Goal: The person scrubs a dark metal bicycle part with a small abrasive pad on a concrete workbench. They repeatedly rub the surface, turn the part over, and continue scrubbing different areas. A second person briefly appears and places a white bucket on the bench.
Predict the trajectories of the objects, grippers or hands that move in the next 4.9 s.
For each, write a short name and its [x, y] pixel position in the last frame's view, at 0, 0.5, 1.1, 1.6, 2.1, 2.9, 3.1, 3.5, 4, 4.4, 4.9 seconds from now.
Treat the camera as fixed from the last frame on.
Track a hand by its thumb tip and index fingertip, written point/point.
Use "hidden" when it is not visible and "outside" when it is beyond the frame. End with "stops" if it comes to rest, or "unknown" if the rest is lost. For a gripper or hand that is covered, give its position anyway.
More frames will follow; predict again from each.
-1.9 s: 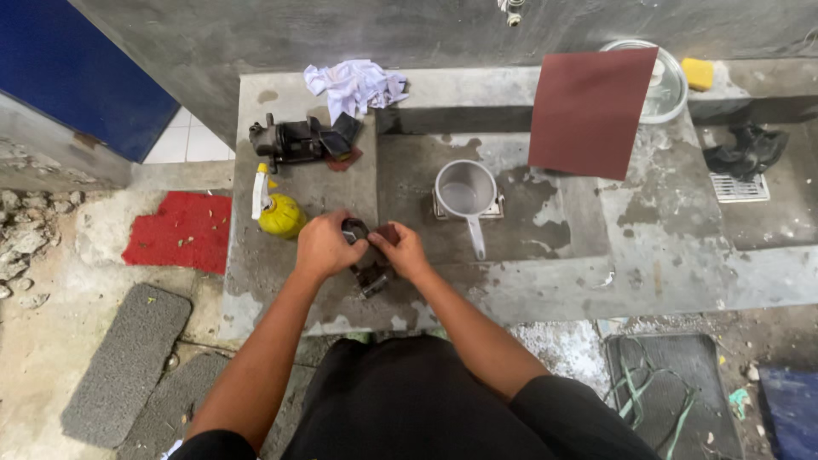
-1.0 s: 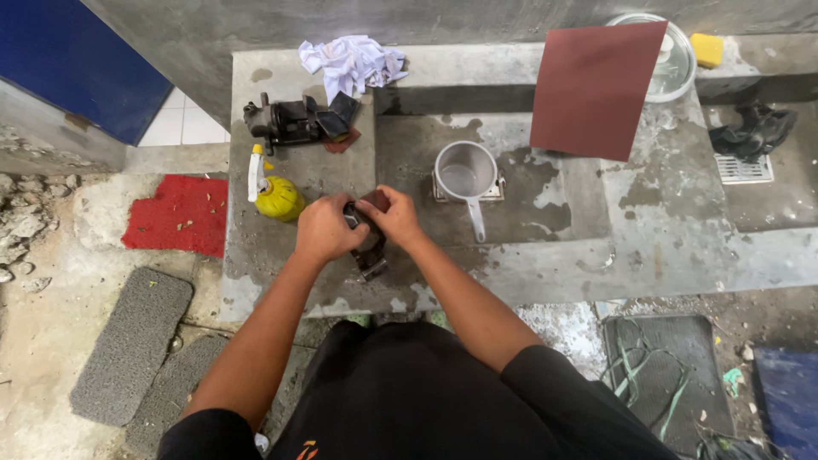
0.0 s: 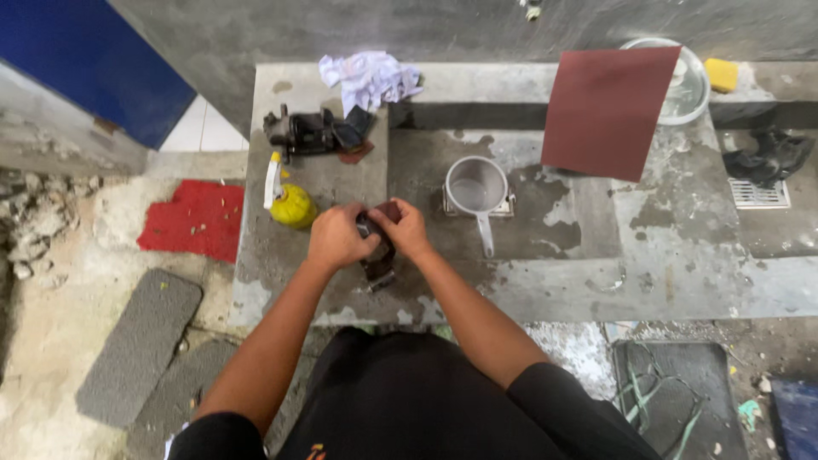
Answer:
small reddish-brown sandpaper piece: [389, 212] [390, 226] [386, 212] [394, 224] [390, 226] [391, 211] [391, 236] [388, 224] [391, 230] [389, 221] [382, 216]
left hand: [373, 236]/[361, 218] [370, 237]/[361, 215] [371, 237]/[361, 217] [373, 235]/[367, 217] [375, 235]/[365, 214] [371, 237]/[362, 215] [364, 236]/[356, 215] [356, 229]/[351, 206] stops
right hand: [372, 217]/[377, 217] [369, 223]/[377, 222] [372, 218]/[384, 218] [375, 220]/[385, 220] [373, 227]/[391, 227] [373, 215]/[384, 215] [376, 237]/[388, 233] [375, 229]/[379, 221] [375, 229]/[378, 221] [374, 223]/[376, 211] [369, 223]/[376, 213]

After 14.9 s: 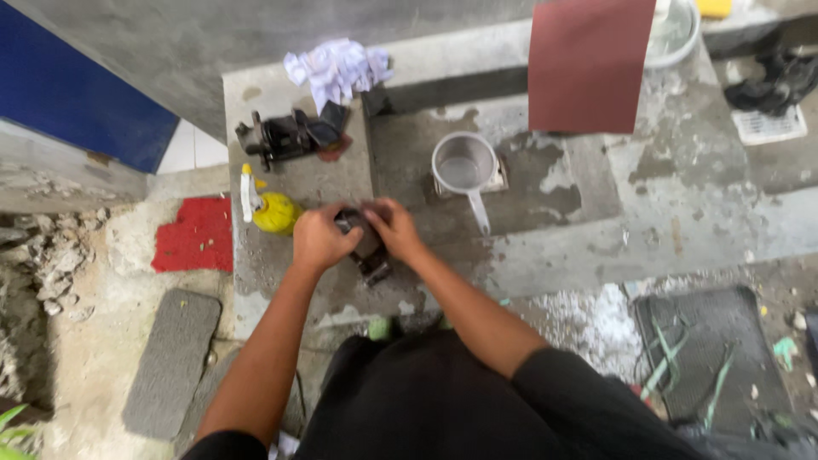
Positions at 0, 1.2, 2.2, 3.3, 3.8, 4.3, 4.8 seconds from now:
dark metal caliper bracket: [364, 248] [379, 259] [361, 254] [355, 239] [348, 231] stops
small reddish-brown sandpaper piece: [377, 211] [406, 246] hidden hidden hidden hidden hidden
left hand: [357, 228]/[347, 210] [376, 216]/[373, 207] [381, 292]/[371, 280] [344, 223]/[335, 247] [345, 201]/[327, 225] [335, 207]/[328, 216] [330, 208]/[323, 216]
right hand: [366, 209]/[364, 200] [395, 246]/[406, 244] [408, 260]/[399, 243] [362, 263]/[359, 258] [366, 250]/[365, 232] [361, 245]/[356, 238] [352, 253]/[344, 245]

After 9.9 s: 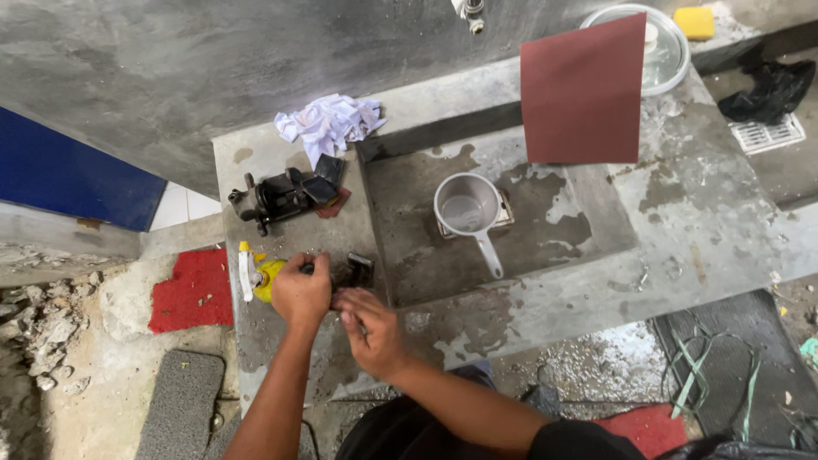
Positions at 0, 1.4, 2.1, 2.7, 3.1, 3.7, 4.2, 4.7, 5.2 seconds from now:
right hand: [353, 306]/[347, 303] [350, 306]/[344, 298] [358, 288]/[353, 282] [352, 300]/[346, 291] [352, 300]/[347, 296] [352, 301]/[346, 296] [352, 299]/[346, 296] [360, 289]/[353, 286] [348, 300]/[344, 295]

